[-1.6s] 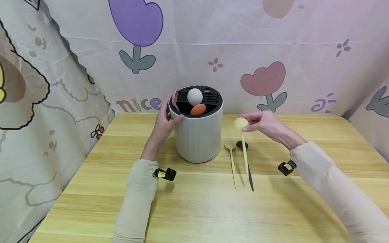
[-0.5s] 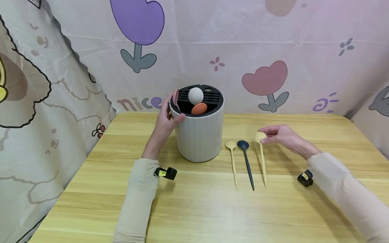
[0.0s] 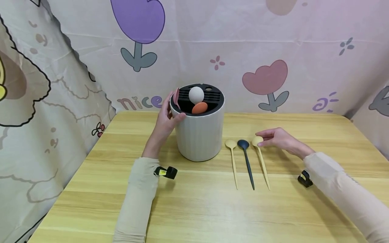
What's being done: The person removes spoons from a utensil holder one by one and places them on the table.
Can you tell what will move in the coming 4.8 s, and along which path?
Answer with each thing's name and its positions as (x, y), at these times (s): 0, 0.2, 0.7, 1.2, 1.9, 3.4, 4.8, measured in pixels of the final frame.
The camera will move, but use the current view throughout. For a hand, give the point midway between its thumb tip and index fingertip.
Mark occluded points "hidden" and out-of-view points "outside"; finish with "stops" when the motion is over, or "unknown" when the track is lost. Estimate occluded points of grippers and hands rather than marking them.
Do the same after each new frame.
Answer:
right hand: (254, 140) (254, 141) (253, 142) (255, 141) (254, 114) (200, 101) (197, 102)

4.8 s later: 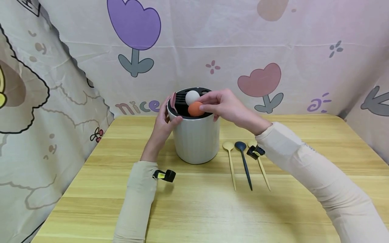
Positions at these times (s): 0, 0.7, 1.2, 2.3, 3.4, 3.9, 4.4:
orange plastic spoon: (195, 109) (195, 101) (203, 90) (232, 73) (239, 119) (244, 137) (249, 142)
right hand: (193, 105) (195, 92) (206, 74) (243, 44) (240, 97) (241, 117) (245, 123)

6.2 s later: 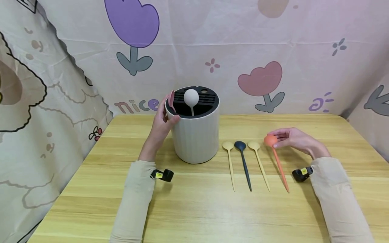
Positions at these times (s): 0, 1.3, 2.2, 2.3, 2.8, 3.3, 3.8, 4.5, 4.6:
right hand: (270, 141) (265, 146) (266, 142) (266, 140) (258, 109) (222, 90) (199, 84) (189, 94) (189, 95)

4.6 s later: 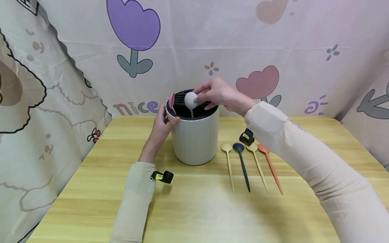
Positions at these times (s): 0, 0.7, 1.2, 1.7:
white plastic spoon: (191, 101) (198, 99) (200, 92) (204, 80)
right hand: (189, 97) (198, 94) (201, 87) (206, 70)

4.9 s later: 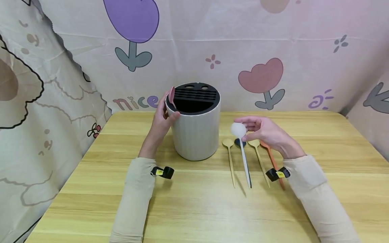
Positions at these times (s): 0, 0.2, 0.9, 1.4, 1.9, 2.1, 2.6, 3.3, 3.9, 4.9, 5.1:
white plastic spoon: (243, 151) (246, 143) hidden (295, 141) (291, 151) (287, 154) (286, 157) (290, 164) stops
right hand: (236, 131) (241, 130) (265, 132) (284, 133) (281, 138) (281, 139) (277, 143) (277, 140) (271, 129) (187, 82) (177, 81)

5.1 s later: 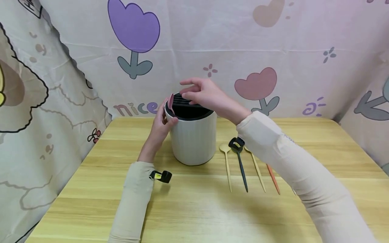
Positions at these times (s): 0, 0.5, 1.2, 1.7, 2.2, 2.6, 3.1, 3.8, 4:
pink plastic spoon: (171, 102) (171, 101) (175, 100) (179, 95) (193, 76) (209, 64) (213, 101) (219, 141) (221, 145)
right hand: (176, 88) (165, 93) (172, 97) (177, 90) (195, 62) (213, 45) (214, 75) (217, 122) (218, 127)

